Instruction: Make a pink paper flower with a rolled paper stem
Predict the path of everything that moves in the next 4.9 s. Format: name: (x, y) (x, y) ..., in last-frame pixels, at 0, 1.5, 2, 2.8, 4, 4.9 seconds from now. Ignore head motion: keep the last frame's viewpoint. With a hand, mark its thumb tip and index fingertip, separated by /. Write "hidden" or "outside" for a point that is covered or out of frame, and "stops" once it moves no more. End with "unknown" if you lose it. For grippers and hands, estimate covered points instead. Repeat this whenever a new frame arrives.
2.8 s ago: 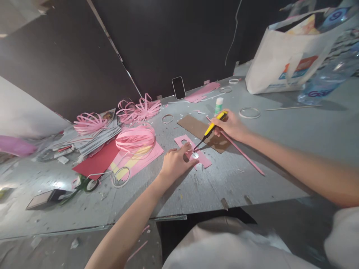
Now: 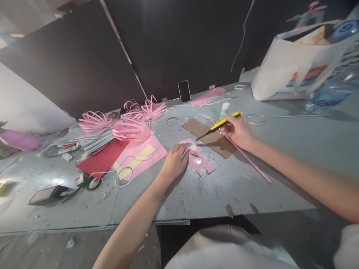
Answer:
yellow utility knife: (220, 124) (210, 137) (204, 141) (202, 158) (204, 165) (219, 174)
pink paper strip with holes: (196, 158) hidden (187, 152) (191, 151) stops
right hand: (223, 114)/(226, 119) (210, 141)/(204, 137) (209, 147)/(198, 138) (207, 163)/(201, 151) (216, 175)/(205, 157) (228, 188)/(217, 169)

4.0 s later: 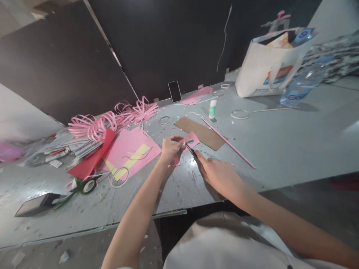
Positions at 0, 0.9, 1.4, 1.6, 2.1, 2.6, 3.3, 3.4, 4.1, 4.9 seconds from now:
yellow utility knife: (197, 158) (210, 166) (202, 156) (202, 161) (205, 167) (205, 167) (205, 167) (205, 167) (207, 171) (208, 150)
pink paper strip with holes: (183, 149) (183, 149) (183, 149) (182, 149) (176, 158) stops
small pink paper square with one hole: (192, 140) (192, 140) (192, 140) (192, 140) (188, 138) (188, 139) (189, 132) (194, 135) (191, 129) (191, 129)
right hand: (208, 166)/(198, 152) (219, 177)/(208, 161) (210, 165)/(201, 153) (203, 166)/(199, 160) (184, 139)/(189, 142) (188, 142)/(188, 142) (192, 135)/(191, 137) (190, 131)/(192, 134) (196, 170)/(195, 164) (203, 144)/(200, 142)

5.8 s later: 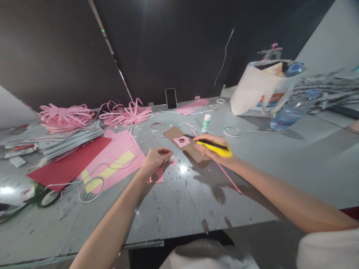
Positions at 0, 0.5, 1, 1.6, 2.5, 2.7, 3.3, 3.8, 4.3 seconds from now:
yellow utility knife: (213, 148) (204, 177) (198, 175) (197, 174) (209, 163) (206, 151) (196, 146) stops
right hand: (197, 146)/(195, 143) (196, 174)/(185, 176) (190, 170)/(181, 171) (190, 172)/(184, 178) (196, 164)/(191, 161) (198, 157)/(193, 155) (191, 152)/(186, 151) (187, 151)/(184, 152) (190, 147)/(190, 149)

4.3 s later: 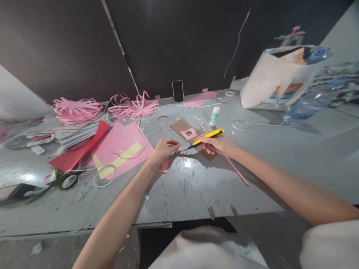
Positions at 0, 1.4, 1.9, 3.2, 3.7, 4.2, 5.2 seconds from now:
yellow utility knife: (204, 138) (217, 124) (204, 133) (212, 137) (196, 156) (194, 152) (189, 139)
right hand: (198, 139)/(197, 141) (214, 120)/(215, 128) (200, 131)/(200, 138) (203, 133)/(204, 147) (186, 159)/(195, 161) (184, 157)/(189, 159) (184, 146)/(184, 144)

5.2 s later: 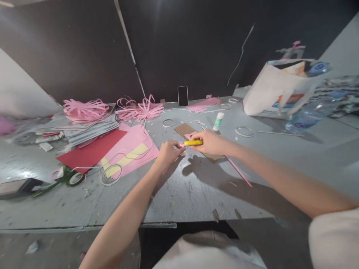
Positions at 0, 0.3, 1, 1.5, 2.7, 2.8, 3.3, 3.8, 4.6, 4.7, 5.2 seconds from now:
yellow utility knife: (194, 143) (185, 150) (194, 153) (200, 159) (198, 160) stops
pink paper strip with holes: (166, 168) (165, 164) (150, 166) stops
small white round cap: (182, 152) (184, 151) (188, 150) (190, 157) (189, 159) stops
left hand: (184, 149)/(182, 152) (184, 150)/(182, 151) (176, 156)/(182, 159) (184, 160)/(190, 162) (181, 158)/(189, 160) (181, 158)/(188, 160) (180, 158)/(188, 160) (180, 159)/(187, 161) (177, 156)/(192, 157) (178, 157)/(192, 158) (178, 158)/(191, 160)
right hand: (190, 149)/(189, 147) (184, 154)/(188, 152) (193, 156)/(189, 152) (197, 161)/(193, 159) (198, 158)/(190, 158) (198, 159)/(189, 158) (198, 158)/(187, 157) (197, 159)/(187, 157) stops

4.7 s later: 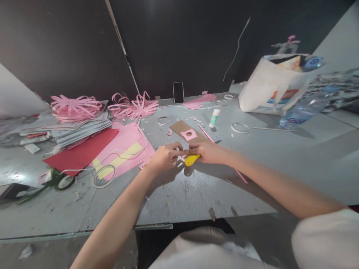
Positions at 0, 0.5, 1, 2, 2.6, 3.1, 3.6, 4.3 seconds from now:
yellow utility knife: (192, 158) (193, 158) (220, 140) (220, 184) (217, 180) (221, 181) (223, 172) (225, 161)
left hand: (173, 156)/(187, 156) (173, 157)/(187, 159) (179, 158)/(186, 162) (189, 154)/(188, 155) stops
right hand: (193, 158)/(187, 158) (192, 159)/(184, 158) (208, 141)/(197, 140) (207, 175)/(201, 174) (205, 173)/(198, 173) (209, 176)/(200, 176) unknown

